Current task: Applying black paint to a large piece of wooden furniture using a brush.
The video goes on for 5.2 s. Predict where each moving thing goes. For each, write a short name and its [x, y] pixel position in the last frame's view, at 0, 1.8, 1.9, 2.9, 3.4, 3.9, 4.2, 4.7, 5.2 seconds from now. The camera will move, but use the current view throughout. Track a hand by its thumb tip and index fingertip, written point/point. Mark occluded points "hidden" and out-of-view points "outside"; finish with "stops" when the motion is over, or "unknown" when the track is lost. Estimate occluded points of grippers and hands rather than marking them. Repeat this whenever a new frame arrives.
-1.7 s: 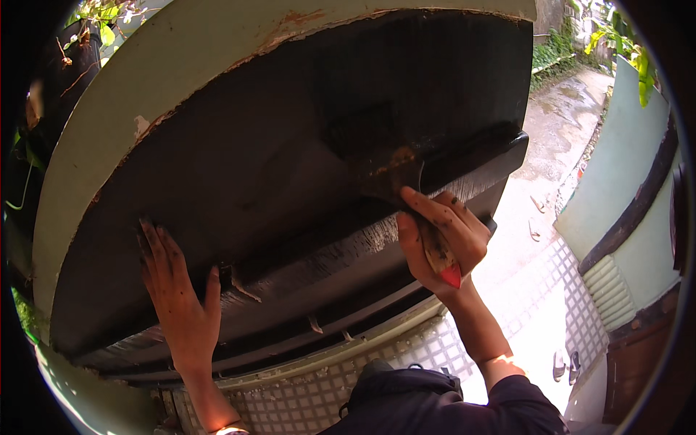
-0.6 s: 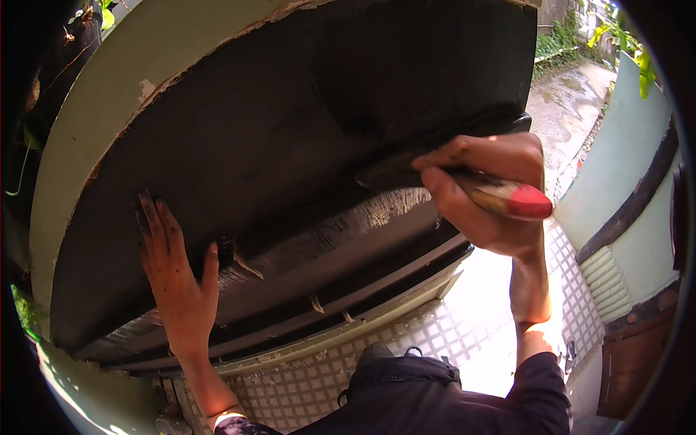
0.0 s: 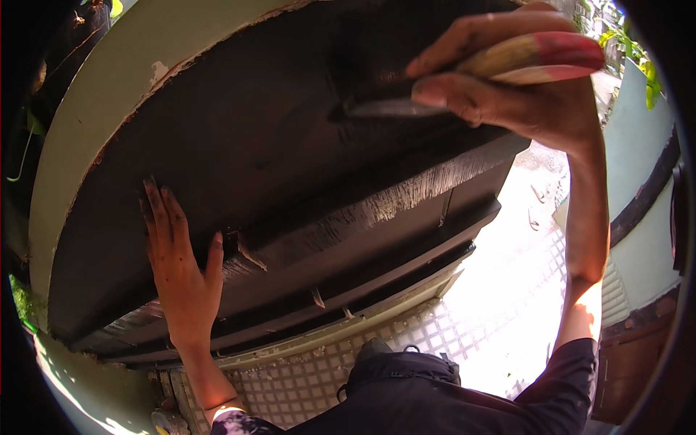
wide paintbrush with red-tipped wooden handle: [451, 82] [438, 43] [446, 50] [334, 250] [245, 280] [249, 204] [293, 164] [308, 172] [329, 211]
left hand: [208, 233]/[169, 185] [206, 238]/[166, 189] [209, 236]/[169, 187] [337, 287]/[325, 240] [260, 263]/[252, 243] [267, 167]/[240, 160] [304, 120]/[282, 130] [323, 131]/[313, 144] [347, 176]/[337, 188]
right hand: [411, 99]/[439, 95] [430, 79]/[426, 27] [431, 99]/[429, 45] [357, 276]/[343, 251] [370, 182]/[274, 165] unknown

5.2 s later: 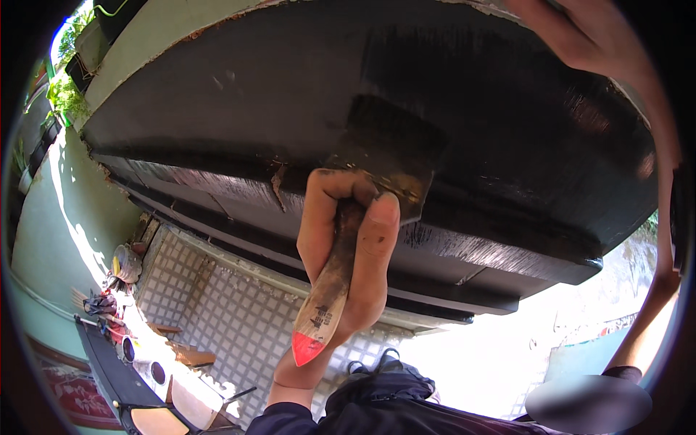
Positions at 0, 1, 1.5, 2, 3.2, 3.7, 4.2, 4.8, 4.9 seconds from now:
wide paintbrush with red-tipped wooden handle: [356, 212] [372, 231] [366, 210] [358, 198] [345, 191] [355, 203] [305, 247] [323, 266] [306, 291]
left hand: [394, 194]/[379, 197] [400, 218]/[385, 213] [402, 195]/[376, 196] [384, 177]/[371, 183] [388, 147]/[381, 180] [397, 163]/[387, 191] [358, 237]/[314, 223] [315, 297]/[313, 251] [291, 319]/[295, 279]
right hand: [461, 47]/[435, 20] [428, 37]/[390, 13] [424, 19]/outside outside outside [406, 3]/outside [409, 45]/[351, 20] [294, 343]/[318, 312] [276, 369]/[320, 337]

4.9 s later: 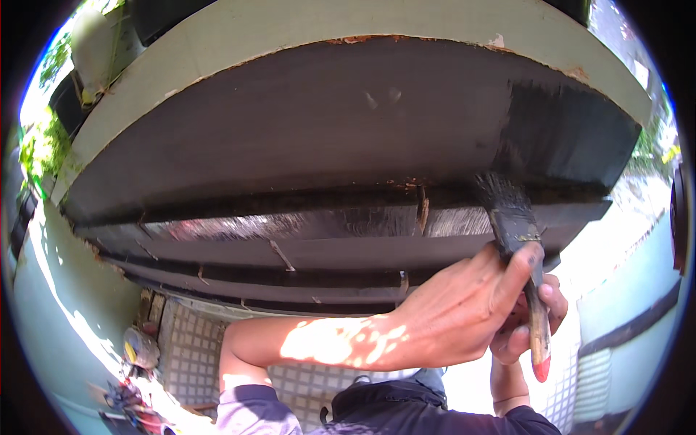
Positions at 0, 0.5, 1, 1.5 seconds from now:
wide paintbrush with red-tipped wooden handle: [525, 261] [557, 281] [573, 160] [550, 167]
left hand: [504, 299]/[531, 249] [402, 237]/[451, 212] [399, 107]/[436, 98] [391, 110]/[437, 92]
right hand: [520, 337]/[545, 284] [561, 307]/[567, 283] [573, 170]/[583, 155] [549, 183]/[563, 168]

